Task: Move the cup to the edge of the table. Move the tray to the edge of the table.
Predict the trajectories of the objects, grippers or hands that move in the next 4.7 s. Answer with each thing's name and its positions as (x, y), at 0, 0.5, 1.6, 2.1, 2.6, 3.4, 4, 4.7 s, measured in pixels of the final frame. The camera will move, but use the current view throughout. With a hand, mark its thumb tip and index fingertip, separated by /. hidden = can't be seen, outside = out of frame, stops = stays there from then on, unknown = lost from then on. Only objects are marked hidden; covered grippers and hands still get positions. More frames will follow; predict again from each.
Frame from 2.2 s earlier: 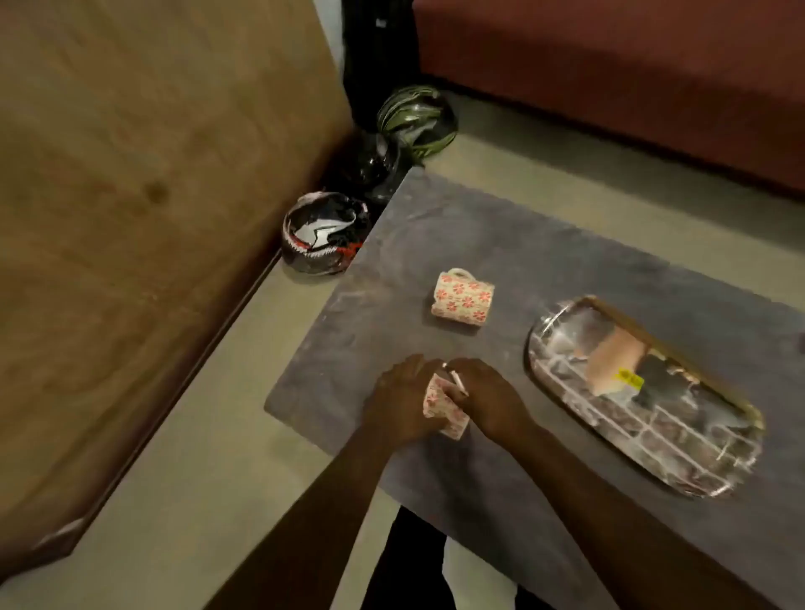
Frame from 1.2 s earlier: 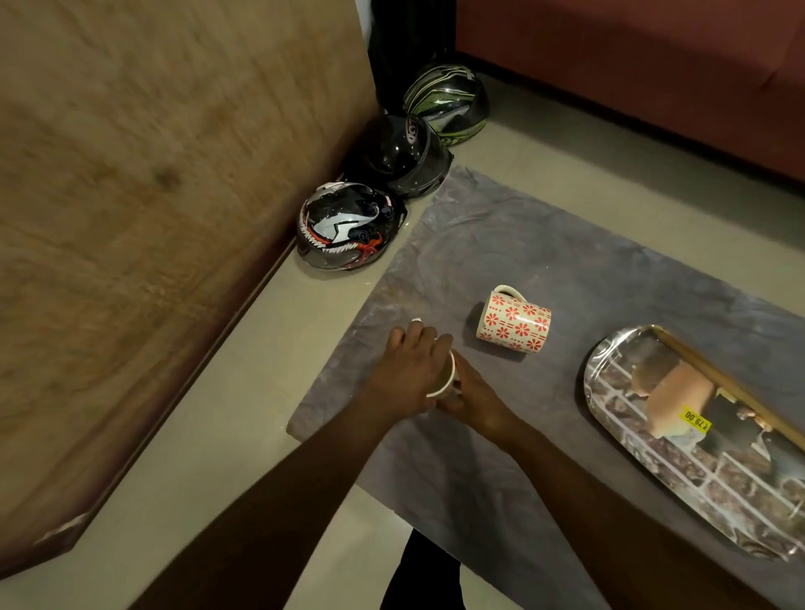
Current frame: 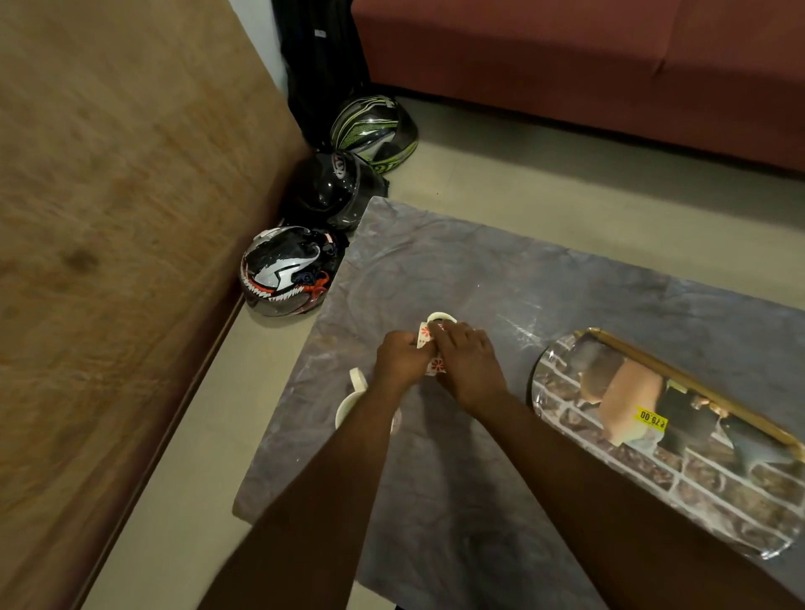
white mug with red flowers: (357, 410) (357, 410) (377, 406) (369, 282) (380, 278) (373, 283) stops
white mug with red flowers: (434, 345) (497, 326) (420, 299) (414, 230) (405, 235) stops
printed serving tray: (667, 439) (667, 439) (667, 439) (667, 439) (667, 439) (678, 443) (625, 460) (335, 429)
left hand: (437, 339)/(433, 351) (486, 362)/(492, 357) (408, 410)/(367, 361) (389, 292)/(360, 262) (404, 289)/(375, 250) (613, 432)/(582, 377) (486, 442)/(478, 434) (303, 528)/(298, 526)
right hand: (440, 374)/(435, 327) (507, 334)/(506, 327) (437, 298)/(439, 287) (430, 223)/(435, 219) (412, 226)/(424, 220) (623, 488)/(642, 455) (556, 484)/(553, 449) (335, 456)/(327, 425)

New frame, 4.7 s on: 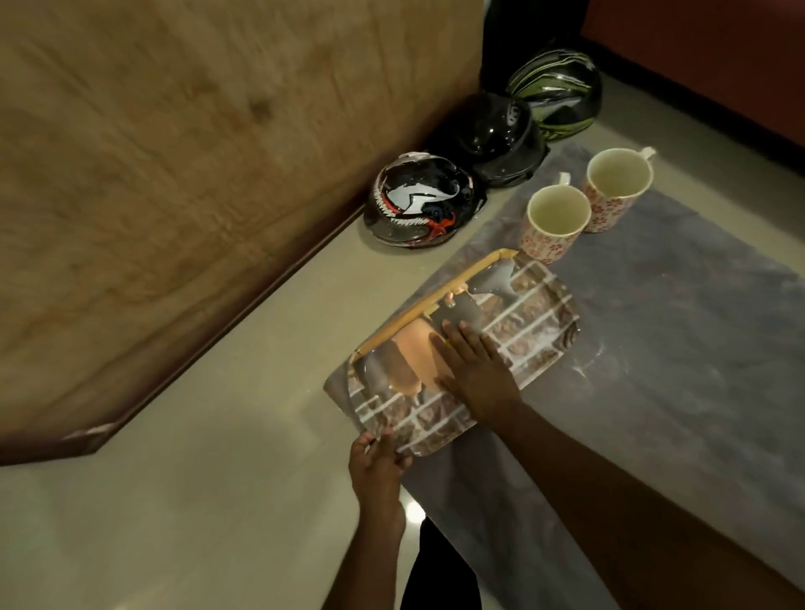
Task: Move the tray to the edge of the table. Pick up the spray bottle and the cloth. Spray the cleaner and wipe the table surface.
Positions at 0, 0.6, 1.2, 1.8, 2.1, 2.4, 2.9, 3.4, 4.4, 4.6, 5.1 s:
printed serving tray: (462, 352) (458, 350) outside hidden hidden hidden hidden hidden hidden hidden hidden
left hand: (389, 431)/(381, 428) (390, 425)/(362, 426) outside unknown

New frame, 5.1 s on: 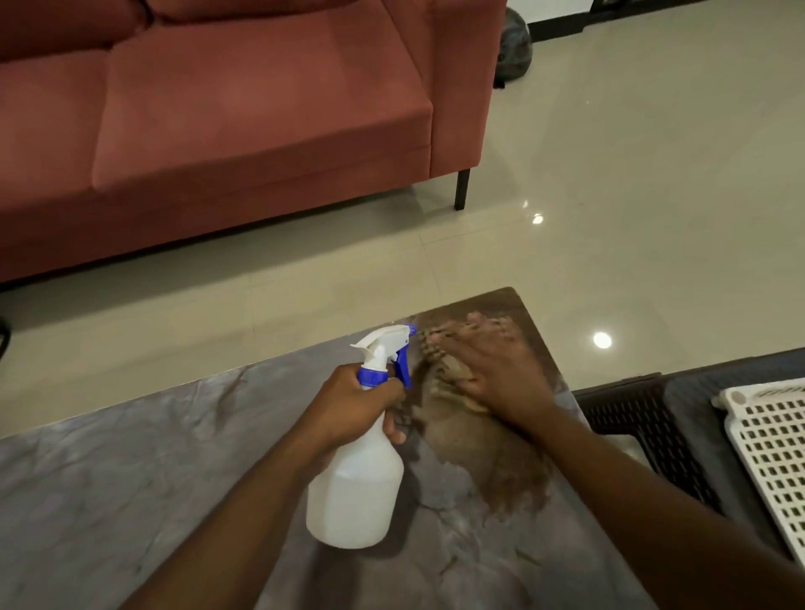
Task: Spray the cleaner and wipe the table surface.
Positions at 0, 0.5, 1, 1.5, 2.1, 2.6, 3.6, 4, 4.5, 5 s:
white spray bottle with blue trigger: (362, 450) (333, 474) (423, 519) (480, 593) outside outside outside outside outside outside
checkered cloth: (460, 360) (481, 340) (518, 389) (529, 469) (604, 559) outside outside outside outside (491, 488)
left hand: (395, 390)/(399, 398) (361, 407)/(366, 411) (464, 457)/(461, 459) (525, 536)/(525, 532) outside outside outside outside outside outside
right hand: (441, 375)/(438, 335) (455, 349)/(463, 309) (502, 397)/(511, 357) (508, 500)/(500, 449) (589, 579)/(584, 511) outside outside outside outside/(480, 588) (474, 500)/(491, 448)

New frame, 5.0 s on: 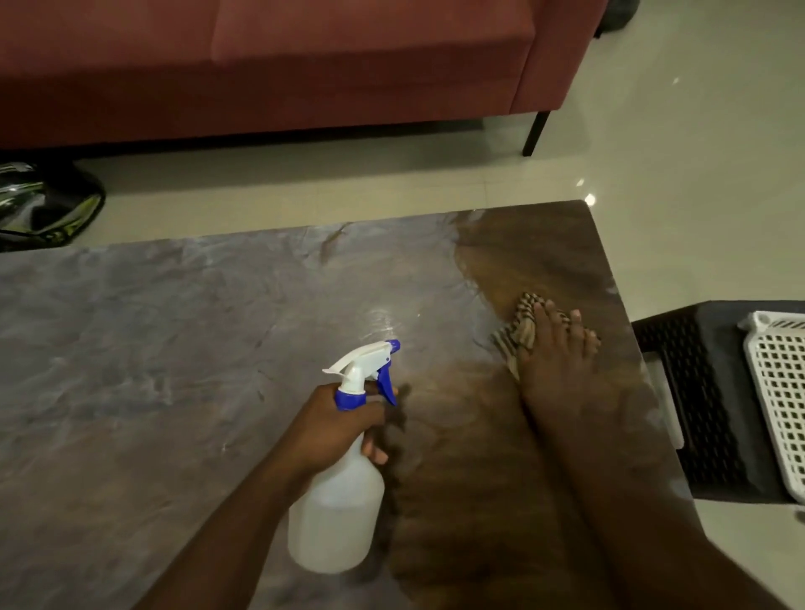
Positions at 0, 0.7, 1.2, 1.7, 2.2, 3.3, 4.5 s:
white spray bottle with blue trigger: (342, 472) (328, 338) (306, 318) (248, 342) (193, 392) (155, 557) outside
checkered cloth: (538, 335) (396, 307) (424, 256) (395, 235) (322, 253) (400, 448) outside
left hand: (384, 409)/(392, 417) (367, 300)/(370, 308) (334, 274)/(345, 277) (282, 299)/(300, 294) (227, 347)/(246, 344) (208, 495)/(230, 488) outside
right hand: (523, 341)/(544, 309) (379, 322)/(375, 286) (409, 268)/(409, 236) (384, 233)/(398, 205) (306, 260)/(322, 229) (387, 462)/(398, 413) outside/(307, 596)

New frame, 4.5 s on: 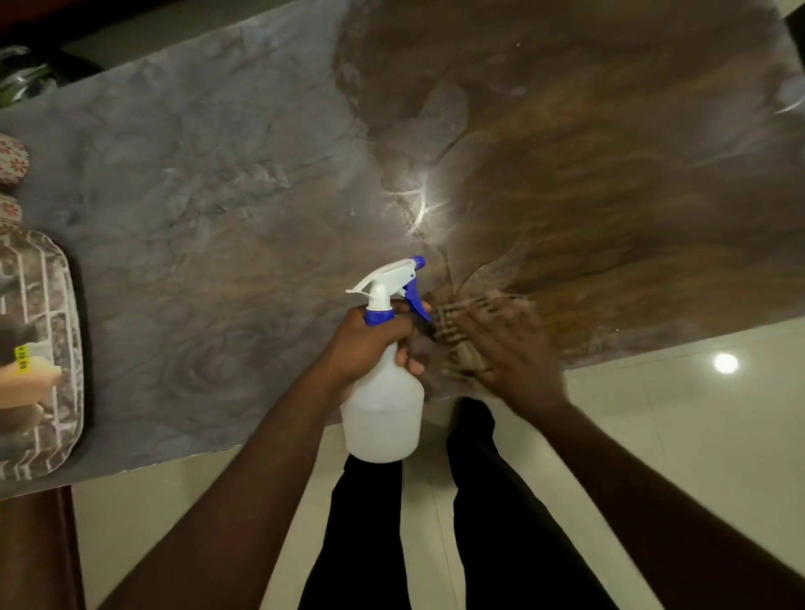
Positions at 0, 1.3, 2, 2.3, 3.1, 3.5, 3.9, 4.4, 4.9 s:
white spray bottle with blue trigger: (382, 374) (225, 262) (223, 198) (244, 145) (226, 125) (195, 168) (149, 202) (140, 209) (129, 199)
checkered cloth: (479, 333) (309, 229) (375, 70) (373, 86) (334, 70) (267, 101) (213, 111) (184, 121) (182, 138)
left hand: (410, 329)/(430, 317) (251, 219)/(269, 208) (250, 129)/(268, 146) (268, 85)/(283, 95) (252, 60)/(249, 81) (203, 106)/(213, 123) (161, 146)/(158, 156) (148, 143)/(148, 154) (125, 136)/(128, 146)
right hand: (462, 360)/(462, 310) (290, 248)/(287, 207) (355, 81)/(377, 46) (363, 109)/(363, 62) (333, 94)/(319, 48) (263, 123)/(254, 88) (203, 126)/(206, 92) (173, 136)/(177, 105) (176, 157)/(166, 124)

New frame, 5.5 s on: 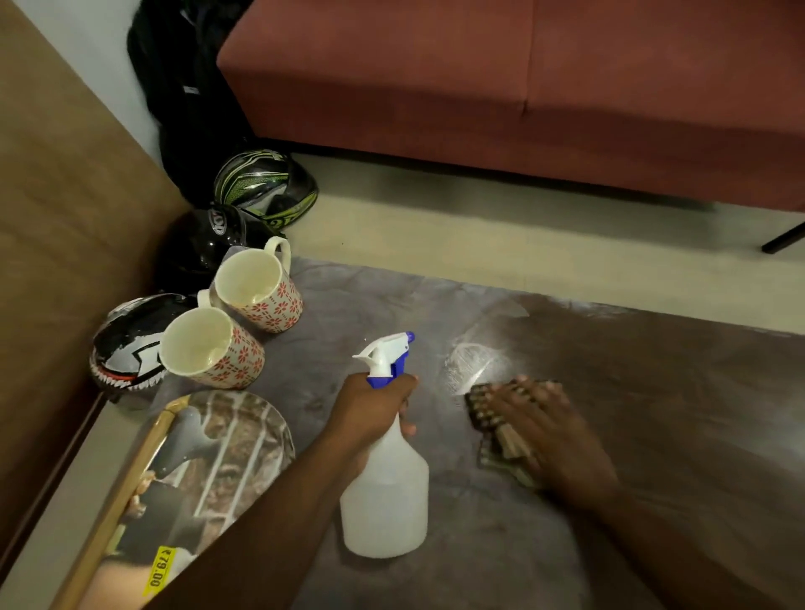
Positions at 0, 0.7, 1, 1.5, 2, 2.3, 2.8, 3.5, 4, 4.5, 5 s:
white spray bottle with blue trigger: (385, 458) (376, 548) outside outside outside outside outside outside outside outside outside
checkered cloth: (513, 425) (451, 399) (536, 443) (506, 559) outside outside outside outside outside outside (415, 500)
left hand: (413, 381)/(412, 393) (410, 444)/(415, 475) (431, 522)/(426, 546) outside outside outside outside outside outside outside (368, 529)/(354, 563)
right hand: (505, 440)/(491, 392) (442, 417)/(445, 370) (524, 456)/(540, 407) (489, 590)/(500, 517) outside outside outside outside outside outside/(419, 598) (381, 524)/(410, 469)

